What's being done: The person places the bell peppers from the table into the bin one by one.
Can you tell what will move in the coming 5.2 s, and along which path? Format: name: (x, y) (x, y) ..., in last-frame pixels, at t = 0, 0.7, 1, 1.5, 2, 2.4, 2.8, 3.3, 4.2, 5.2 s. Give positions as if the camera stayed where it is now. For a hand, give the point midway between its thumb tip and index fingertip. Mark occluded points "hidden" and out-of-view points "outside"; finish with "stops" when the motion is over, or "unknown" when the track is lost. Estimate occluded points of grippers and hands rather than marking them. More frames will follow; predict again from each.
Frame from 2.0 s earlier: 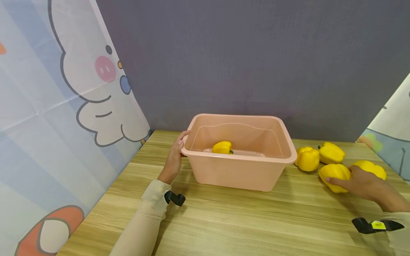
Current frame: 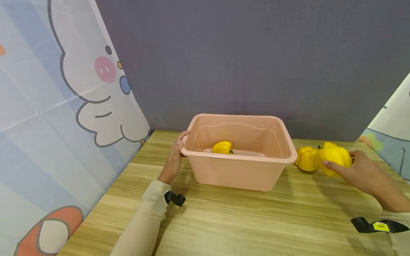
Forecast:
yellow bell pepper: (334, 161) (334, 155) (334, 153) (332, 151) (332, 149) (329, 148) (325, 149) (324, 147) (315, 137) (302, 126)
right hand: (341, 166) (339, 159) (338, 157) (338, 152) (341, 148) (338, 148) (334, 149) (334, 147) (325, 136) (312, 123)

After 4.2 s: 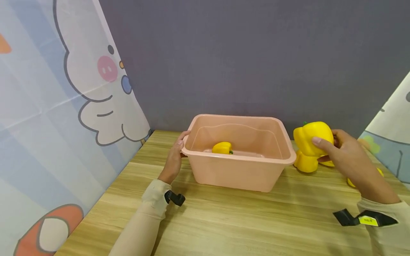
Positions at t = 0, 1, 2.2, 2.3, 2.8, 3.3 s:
yellow bell pepper: (314, 139) (302, 127) (291, 121) (290, 120) (283, 119) (275, 118)
right hand: (324, 138) (311, 125) (298, 118) (297, 118) (289, 117) (278, 116)

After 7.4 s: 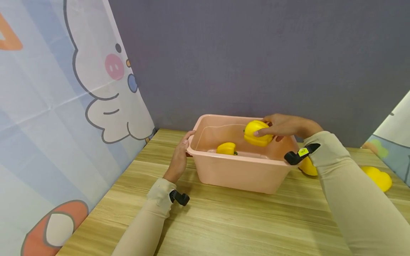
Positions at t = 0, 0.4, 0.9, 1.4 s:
yellow bell pepper: (258, 133) (258, 133) (255, 133) (245, 149)

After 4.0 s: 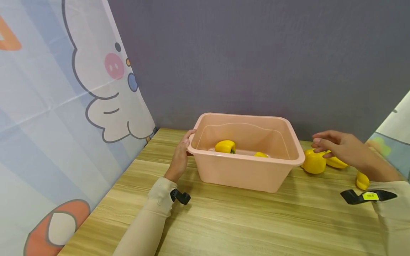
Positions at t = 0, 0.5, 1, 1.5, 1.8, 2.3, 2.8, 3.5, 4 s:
right hand: (318, 140) (322, 148) (323, 149) (329, 150) (331, 153) (329, 158) (328, 158) (324, 160) (326, 162)

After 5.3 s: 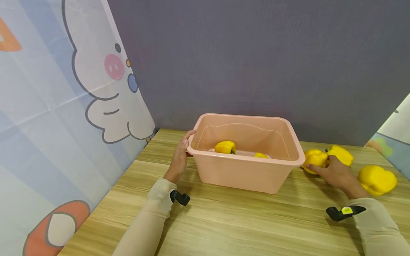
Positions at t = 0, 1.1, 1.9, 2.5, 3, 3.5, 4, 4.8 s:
yellow bell pepper: (315, 161) (317, 156) (318, 149) (319, 144) (319, 141) (320, 138) (322, 135) (321, 132)
right hand: (325, 164) (329, 159) (326, 155) (329, 149) (329, 146) (330, 143) (332, 140) (331, 136)

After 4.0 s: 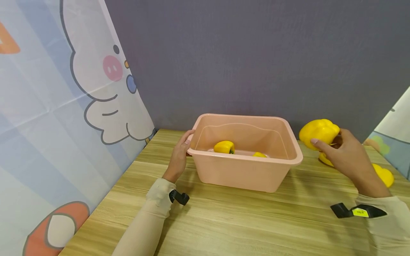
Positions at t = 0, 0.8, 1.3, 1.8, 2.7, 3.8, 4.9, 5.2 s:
yellow bell pepper: (319, 134) (318, 130) (312, 130) (304, 127) (290, 123) (277, 121) (271, 124) (267, 126)
right hand: (329, 139) (328, 135) (320, 133) (313, 130) (297, 124) (284, 122) (274, 125) (271, 129)

